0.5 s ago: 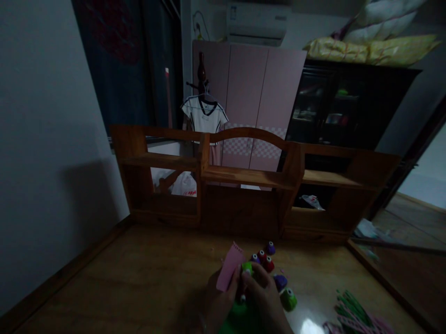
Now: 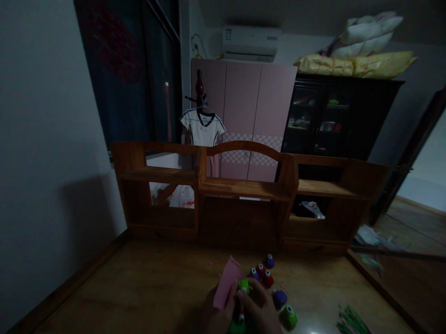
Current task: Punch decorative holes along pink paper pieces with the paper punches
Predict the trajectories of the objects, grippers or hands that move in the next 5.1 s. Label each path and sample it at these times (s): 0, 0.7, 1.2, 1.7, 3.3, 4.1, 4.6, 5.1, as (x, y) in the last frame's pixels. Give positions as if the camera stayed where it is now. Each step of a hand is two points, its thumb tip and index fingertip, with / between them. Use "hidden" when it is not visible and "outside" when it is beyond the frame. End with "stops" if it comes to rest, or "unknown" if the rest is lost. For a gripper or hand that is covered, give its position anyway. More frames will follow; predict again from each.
pink paper square: (227, 283) (229, 277) (231, 280) (231, 278) (232, 269) (235, 270) stops
left hand: (235, 290)/(235, 289) (236, 281)/(237, 286) (235, 285)/(234, 280) (235, 283)/(237, 284) (235, 281)/(237, 283) (235, 282)/(239, 277) (232, 279)/(234, 275) (231, 278)/(234, 273)

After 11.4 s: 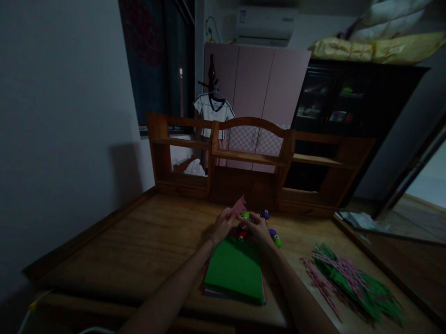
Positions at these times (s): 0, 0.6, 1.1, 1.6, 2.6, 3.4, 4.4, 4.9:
pink paper square: (238, 206) (239, 207) (240, 208) (242, 209) (243, 213) (242, 217) (242, 218) (241, 208)
left hand: (238, 212)/(239, 214) (238, 212)/(240, 213) (238, 213)/(241, 214) (240, 215)/(243, 215) (238, 220)/(242, 222) (237, 222)/(242, 223) (239, 223)/(244, 224) (241, 215)/(244, 217)
right hand: (243, 220)/(242, 216) (242, 220)/(241, 216) (242, 220)/(242, 216) (243, 220)/(242, 217) (244, 218)/(245, 222) stops

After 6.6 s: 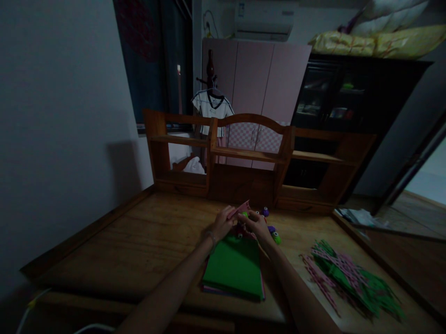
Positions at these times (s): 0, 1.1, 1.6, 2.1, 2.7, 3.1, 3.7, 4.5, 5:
pink paper square: (240, 208) (241, 208) (239, 206) (234, 201) (228, 199) (228, 199) (234, 200) (235, 200) (243, 213)
lime green paper punch: (245, 214) (245, 214) (245, 215) (243, 214) (256, 211) (266, 210) (263, 210) (254, 213) hidden
left hand: (237, 215)/(240, 215) (238, 214)/(240, 215) (240, 215)/(242, 214) (236, 210)/(237, 212) (231, 207)/(231, 214) (230, 207)/(230, 215) (233, 209)/(231, 227) (230, 210)/(234, 214) (231, 214)/(235, 216)
right hand: (242, 216)/(242, 218) (243, 215)/(242, 218) (245, 215)/(244, 219) (240, 217)/(240, 217) (264, 205)/(252, 214) (273, 204)/(263, 213) (268, 205)/(257, 214) (250, 213)/(251, 217) (250, 217)/(250, 215)

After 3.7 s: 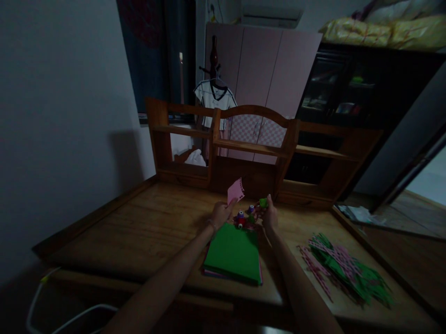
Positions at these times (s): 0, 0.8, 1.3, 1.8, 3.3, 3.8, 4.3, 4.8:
pink paper square: (236, 192) (236, 192) (244, 204) (241, 199) (240, 201) (230, 192) (236, 193) (239, 191)
left hand: (235, 200)/(231, 217) (232, 201)/(234, 206) (232, 206)/(236, 208) (229, 204)/(232, 205) (228, 203)/(233, 196) (228, 197)/(229, 205) (232, 198)/(231, 208) (236, 203)/(235, 207)
right hand: (269, 197)/(258, 207) (251, 205)/(252, 209) (251, 209)/(251, 207) (258, 200)/(253, 203) (268, 196)/(262, 202) stops

